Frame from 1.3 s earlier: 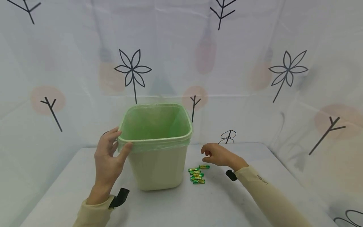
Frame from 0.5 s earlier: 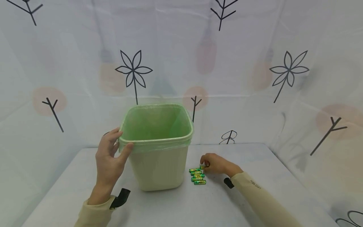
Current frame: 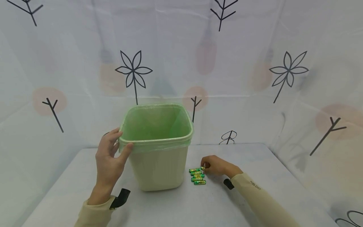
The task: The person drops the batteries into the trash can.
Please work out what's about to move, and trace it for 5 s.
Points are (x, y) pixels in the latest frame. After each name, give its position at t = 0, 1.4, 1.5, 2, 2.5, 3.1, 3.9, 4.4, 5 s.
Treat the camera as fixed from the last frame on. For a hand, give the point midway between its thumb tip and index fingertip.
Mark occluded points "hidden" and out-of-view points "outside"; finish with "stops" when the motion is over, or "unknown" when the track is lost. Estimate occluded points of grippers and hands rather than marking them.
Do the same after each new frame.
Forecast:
green and gold battery: (204, 168) (205, 136) (204, 131) (190, 115) (172, 117) (165, 125) hidden hidden hidden
right hand: (208, 171) (209, 139) (208, 133) (195, 118) (174, 119) (166, 129) (165, 128) (173, 120) (200, 127)

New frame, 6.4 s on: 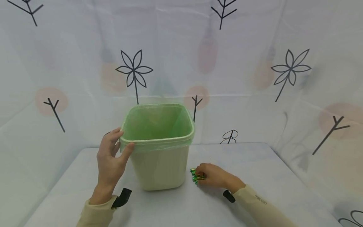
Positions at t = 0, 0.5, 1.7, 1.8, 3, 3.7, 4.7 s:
green and gold battery: (199, 183) (200, 184) (200, 188) (200, 188) (206, 138) (182, 119) (163, 128)
right hand: (202, 181) (203, 184) (203, 191) (203, 191) (209, 140) (186, 122) (167, 132)

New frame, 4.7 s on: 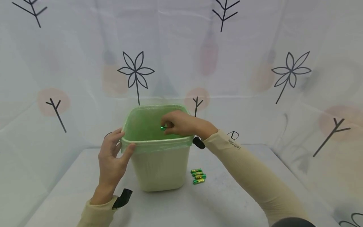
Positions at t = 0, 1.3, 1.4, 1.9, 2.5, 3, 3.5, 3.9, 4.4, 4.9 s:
right hand: (168, 133) (183, 120) (188, 119) (203, 131) (201, 166) (200, 181) (201, 186) (201, 190) stops

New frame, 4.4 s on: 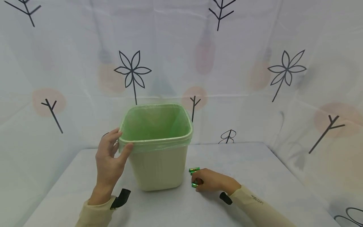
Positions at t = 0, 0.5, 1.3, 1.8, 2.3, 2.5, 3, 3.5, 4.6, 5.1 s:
green and gold battery: (195, 185) (196, 184) (203, 142) (196, 118) (173, 119) (168, 121) (162, 125) hidden hidden hidden
right hand: (199, 188) (200, 188) (206, 145) (200, 120) (177, 122) (172, 123) (166, 127) (165, 127) (194, 123) (203, 141)

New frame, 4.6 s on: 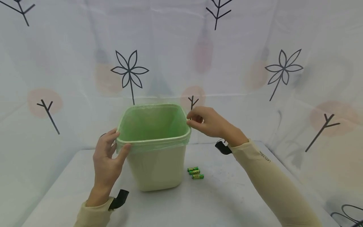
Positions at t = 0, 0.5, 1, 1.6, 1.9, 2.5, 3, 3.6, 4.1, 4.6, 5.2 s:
green and gold battery: (198, 177) (198, 177) (198, 177) (198, 177) (196, 178) (196, 181) (196, 180) (201, 164) (199, 142) (188, 118) (164, 123)
right hand: (192, 122) (201, 141) (201, 162) (200, 176) (200, 180) (200, 183) (199, 182) (204, 166) (204, 144) (192, 121) (167, 125)

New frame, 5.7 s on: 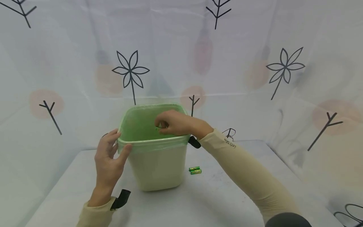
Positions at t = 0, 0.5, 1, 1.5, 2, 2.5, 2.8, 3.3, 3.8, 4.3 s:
right hand: (162, 130) (161, 129) (176, 121) (201, 132) (200, 155) (198, 171) (199, 175) (199, 177) (198, 180) (198, 180)

